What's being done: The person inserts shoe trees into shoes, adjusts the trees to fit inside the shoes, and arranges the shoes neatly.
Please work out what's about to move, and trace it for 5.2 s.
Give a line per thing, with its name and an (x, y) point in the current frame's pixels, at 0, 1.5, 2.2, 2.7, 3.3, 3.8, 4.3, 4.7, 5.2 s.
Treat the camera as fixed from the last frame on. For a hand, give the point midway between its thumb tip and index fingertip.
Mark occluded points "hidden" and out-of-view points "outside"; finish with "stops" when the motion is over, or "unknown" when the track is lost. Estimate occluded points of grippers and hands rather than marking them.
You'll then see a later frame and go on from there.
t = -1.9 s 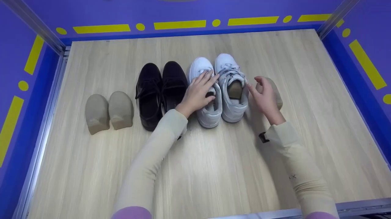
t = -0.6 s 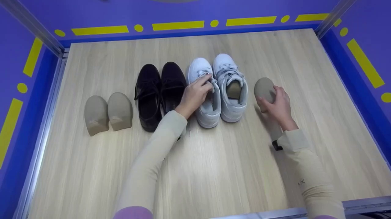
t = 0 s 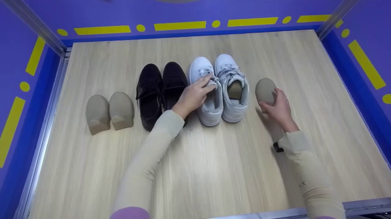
beige foam shoe tree: (266, 93) (268, 93) (265, 87) (261, 86) (263, 82) (260, 82) (255, 84) (253, 86) (246, 90)
right hand: (270, 97) (274, 101) (270, 96) (267, 95) (268, 92) (267, 92) (263, 94) (260, 95) (254, 98)

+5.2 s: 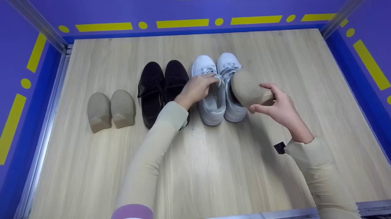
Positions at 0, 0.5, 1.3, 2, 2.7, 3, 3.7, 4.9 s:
beige foam shoe tree: (250, 89) (243, 95) (230, 100) (222, 101) (218, 99) (217, 98) (216, 96) (215, 95)
right hand: (257, 98) (250, 101) (238, 105) (229, 104) (225, 102) (224, 102) (228, 99) (219, 96)

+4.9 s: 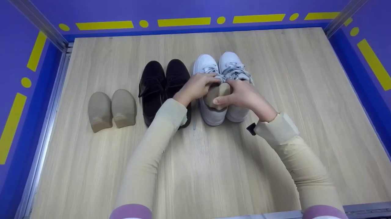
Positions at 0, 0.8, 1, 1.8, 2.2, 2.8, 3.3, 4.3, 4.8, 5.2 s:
right hand: (221, 97) (218, 95) (218, 94) (218, 94) (218, 94) (217, 94) (217, 91) (215, 92) stops

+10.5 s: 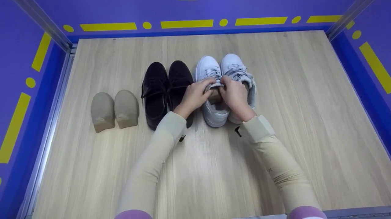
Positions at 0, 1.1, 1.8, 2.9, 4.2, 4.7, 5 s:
left hand: (216, 89) (217, 90) (221, 87) (220, 87) (210, 98) (201, 102) (192, 101)
right hand: (223, 88) (233, 92) (231, 99) (231, 99) (232, 95) (231, 93) (227, 92)

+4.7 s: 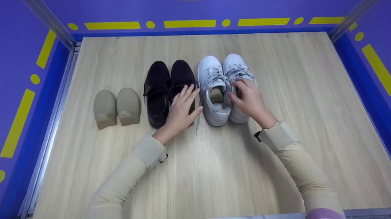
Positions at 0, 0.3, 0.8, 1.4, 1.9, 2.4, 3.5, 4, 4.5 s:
left hand: (203, 100) (193, 99) (181, 101) (165, 103) (155, 102) (149, 104) (141, 105) (138, 106) (136, 108)
right hand: (232, 92) (229, 91) (221, 90) (213, 93) (210, 93) (203, 93) (193, 88) (189, 88) (186, 86)

